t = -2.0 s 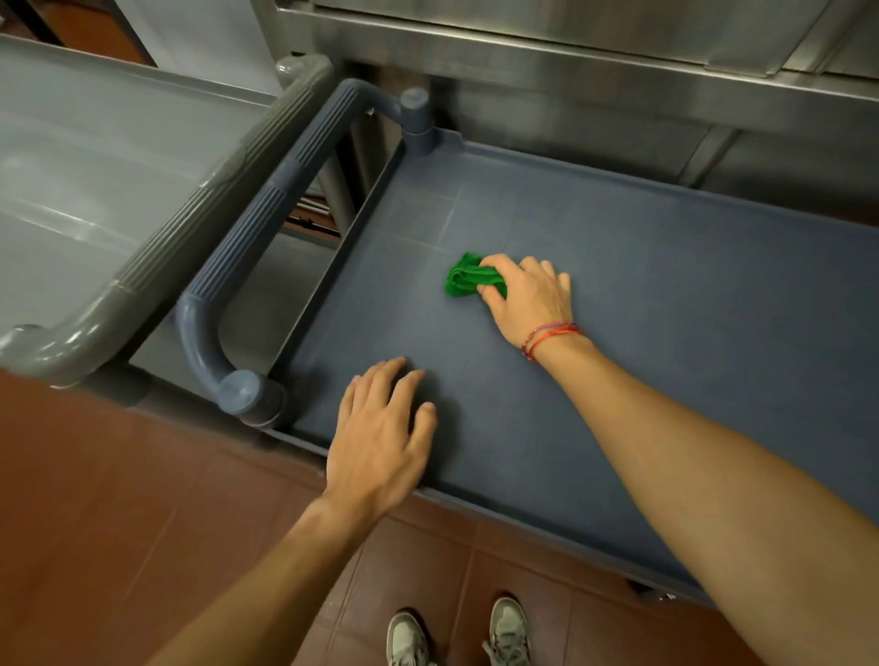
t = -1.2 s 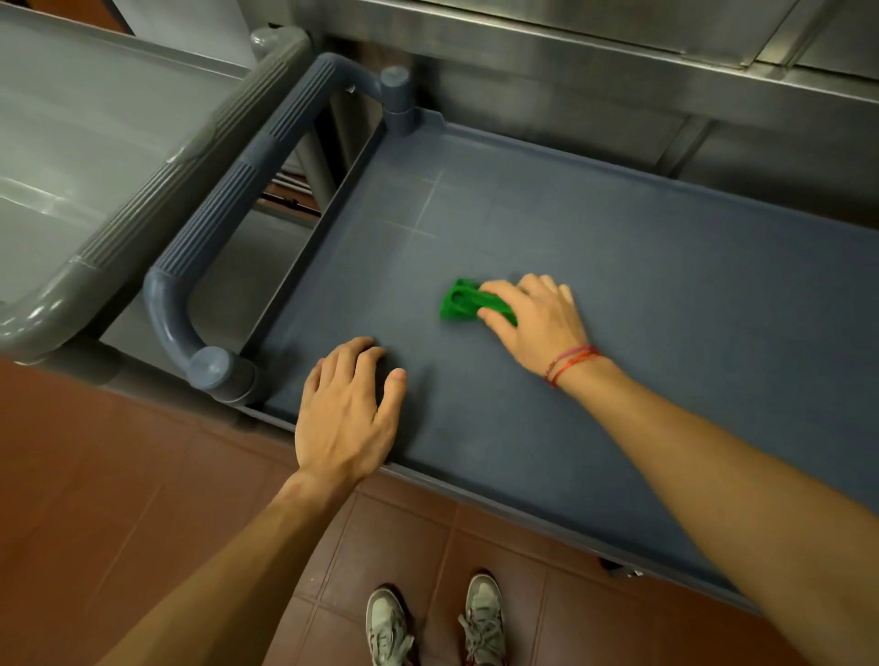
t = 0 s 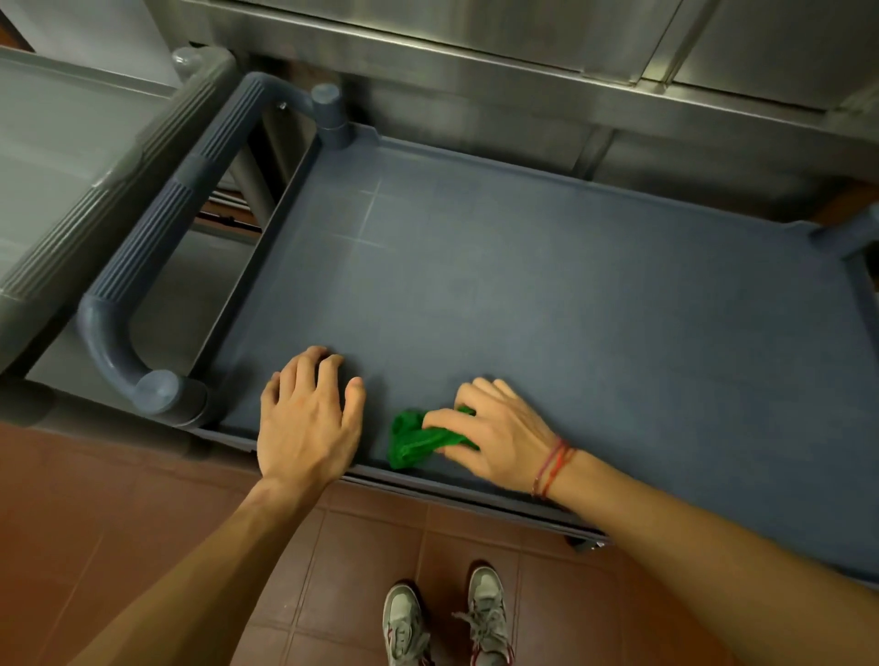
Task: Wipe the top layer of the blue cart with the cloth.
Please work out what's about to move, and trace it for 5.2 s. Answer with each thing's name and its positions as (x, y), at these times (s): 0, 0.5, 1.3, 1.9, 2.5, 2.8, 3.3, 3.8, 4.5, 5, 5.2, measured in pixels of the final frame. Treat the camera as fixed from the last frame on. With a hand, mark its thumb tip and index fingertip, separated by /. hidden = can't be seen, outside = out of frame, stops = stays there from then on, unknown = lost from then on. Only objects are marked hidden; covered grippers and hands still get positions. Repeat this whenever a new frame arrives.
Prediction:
green cloth: (423, 438) (466, 292) (479, 216) (477, 167) (462, 266) (512, 176) (477, 308) (490, 241) (473, 335) (475, 466) (513, 410)
left hand: (351, 381)/(338, 367) (395, 343)/(387, 317) (417, 304)/(406, 279) (426, 286)/(416, 257) stops
right hand: (437, 443)/(430, 417) (475, 308)/(477, 288) (488, 229)/(485, 211) (494, 174)/(486, 156) (488, 267)/(474, 251) (535, 182)/(523, 162) (489, 316)/(495, 300) (499, 245)/(509, 240) (487, 338)/(490, 327) (494, 469)/(487, 452) (528, 415)/(525, 394)

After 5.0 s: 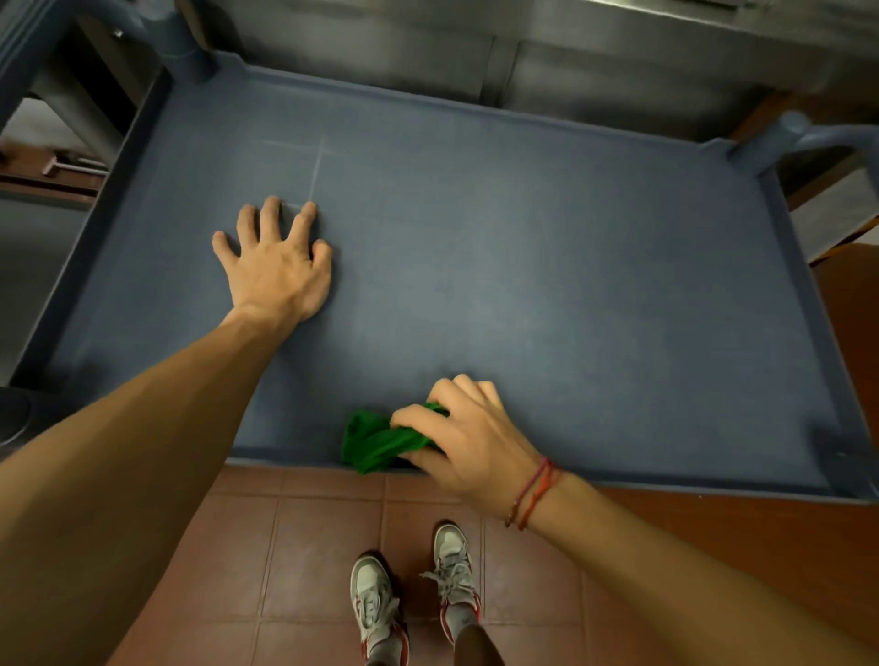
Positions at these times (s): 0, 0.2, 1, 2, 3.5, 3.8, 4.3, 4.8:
green cloth: (383, 438) (426, 371) (504, 336) (521, 275) (523, 204) (519, 127) (540, 229) (587, 158)
left hand: (317, 242)/(308, 211) (318, 243)/(307, 210) (520, 343)/(495, 320) (540, 277)/(506, 253) (514, 208)/(512, 188) (502, 125)/(510, 104) (526, 230)/(534, 214) (576, 160)/(578, 142)
right hand: (403, 439)/(397, 421) (440, 374)/(439, 352) (569, 399)/(583, 383) (578, 397)/(585, 383) (575, 395)/(584, 389) stops

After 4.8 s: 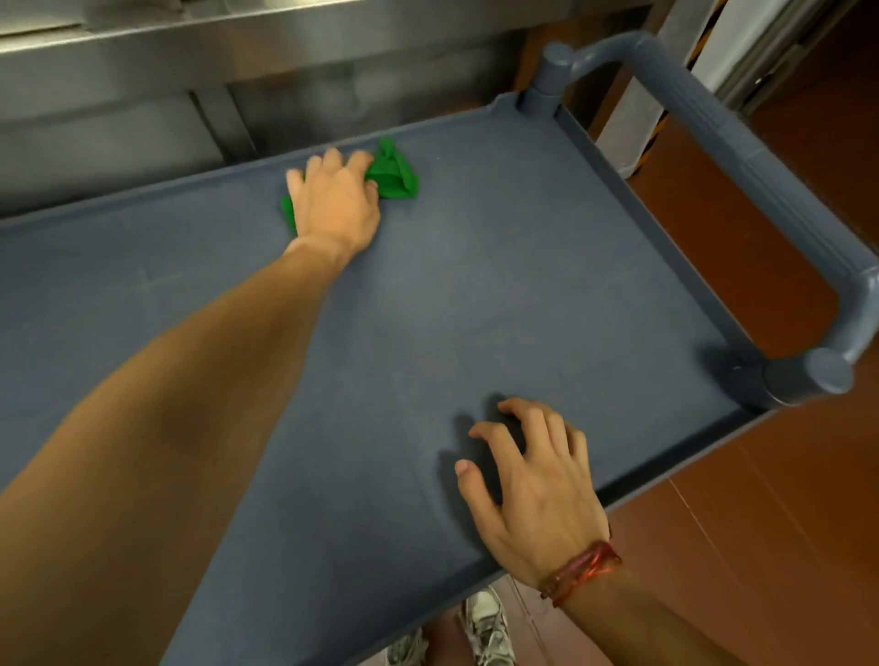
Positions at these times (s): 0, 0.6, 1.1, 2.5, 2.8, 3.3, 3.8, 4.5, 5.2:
green cloth: (378, 176) (399, 220) (421, 289) (478, 386) (553, 505) (500, 275) (567, 398) (467, 185) (427, 129)
left hand: (365, 184)/(361, 162) (380, 224)/(381, 200) (411, 305)/(406, 285) (461, 399)/(464, 369) (560, 528)/(545, 484) (496, 281)/(478, 259) (565, 412)/(554, 389) (465, 190)/(447, 174) (418, 135)/(403, 116)
right hand: (470, 461)/(485, 440) (468, 458)/(483, 438) (476, 455)/(495, 416) (602, 391)/(588, 392) (610, 385)/(593, 386) (623, 375)/(616, 378) (623, 371)/(622, 369) stops

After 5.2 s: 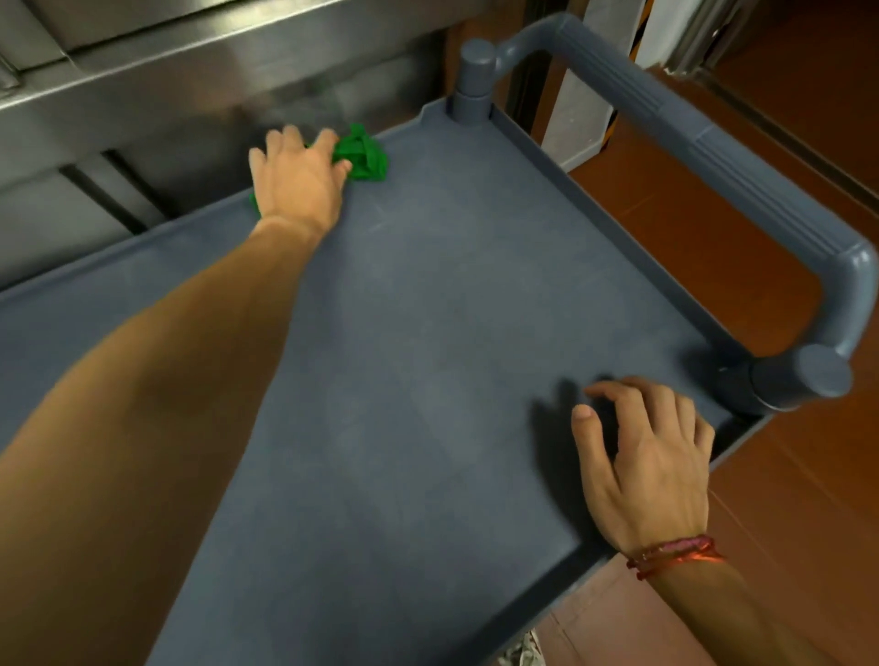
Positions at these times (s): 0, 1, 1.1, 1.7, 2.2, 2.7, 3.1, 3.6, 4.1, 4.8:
green cloth: (349, 157) (405, 143) (417, 146) (508, 267) (543, 298) (552, 325) (590, 374) (699, 392) (653, 305) (515, 160)
left hand: (340, 165)/(321, 147) (396, 145)/(383, 129) (407, 149)/(392, 132) (496, 269)/(485, 251) (539, 309)/(521, 290) (543, 331)/(531, 304) (587, 384)/(568, 356) (682, 406)/(660, 385) (649, 319)/(625, 301) (512, 161)/(489, 149)
right hand: (585, 405)/(593, 396) (586, 403)/(592, 397) (588, 402)/(593, 396) (585, 403)/(593, 394) (604, 402)/(607, 388) (684, 399)/(699, 372) (812, 283)/(878, 233) (802, 308)/(871, 237) (792, 304)/(873, 234) (790, 303)/(861, 238)

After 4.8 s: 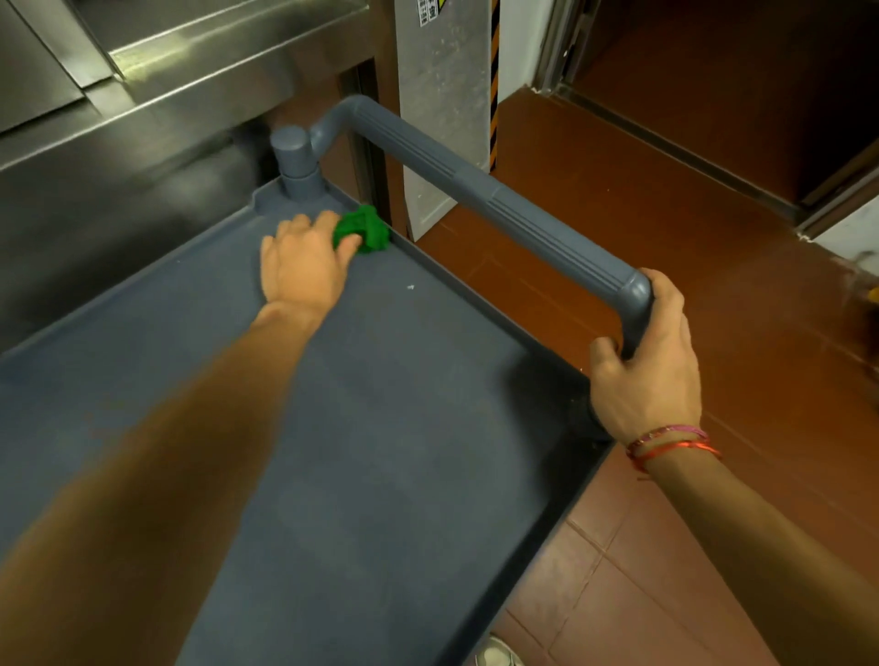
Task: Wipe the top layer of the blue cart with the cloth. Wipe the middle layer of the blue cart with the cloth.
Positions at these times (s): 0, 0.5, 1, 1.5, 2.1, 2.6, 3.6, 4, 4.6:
green cloth: (354, 231) (377, 240) (371, 234) (555, 399) (534, 426) (364, 631) hidden hidden outside
left hand: (349, 234)/(328, 224) (378, 251)/(355, 250) (367, 242)/(345, 232) (562, 430)/(536, 423) (548, 431)/(513, 409) (354, 632)/(368, 649) unknown
right hand: (602, 335)/(640, 270) (602, 327)/(638, 268) (598, 326)/(642, 267) (599, 325)/(648, 264) (596, 332)/(648, 268) (479, 421)/(476, 357) unknown

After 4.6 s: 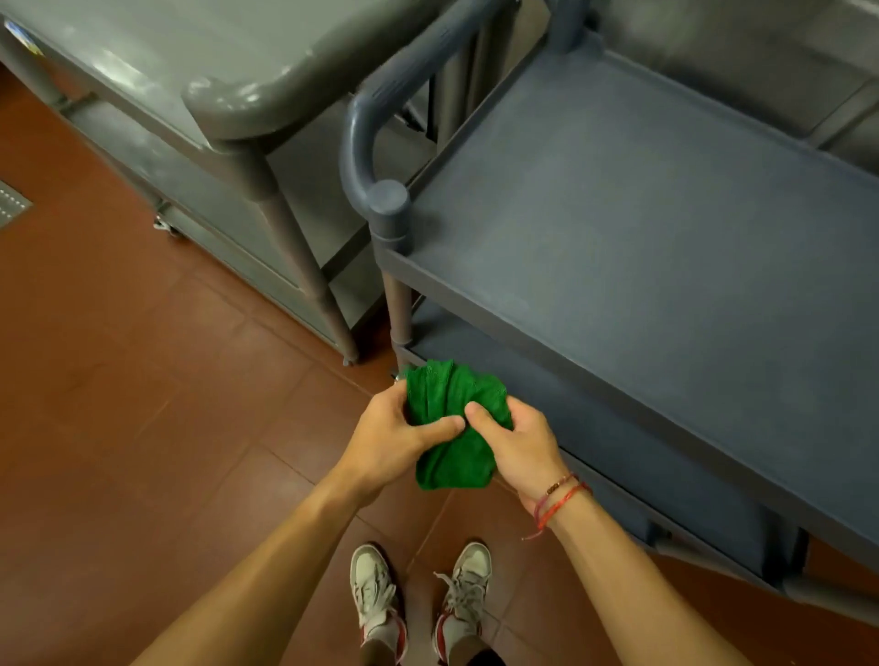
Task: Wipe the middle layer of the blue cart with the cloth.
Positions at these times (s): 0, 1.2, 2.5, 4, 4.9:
green cloth: (453, 423) (456, 344) (438, 349) (465, 293) (476, 285)
left hand: (455, 418)/(449, 393) (423, 346)/(428, 346) (415, 313)/(401, 315) (467, 337)/(456, 311) (467, 335)/(450, 314)
right hand: (465, 407)/(460, 404) (452, 343)/(452, 336) (429, 353)/(423, 332) (466, 299)/(462, 278) (479, 290)/(476, 270)

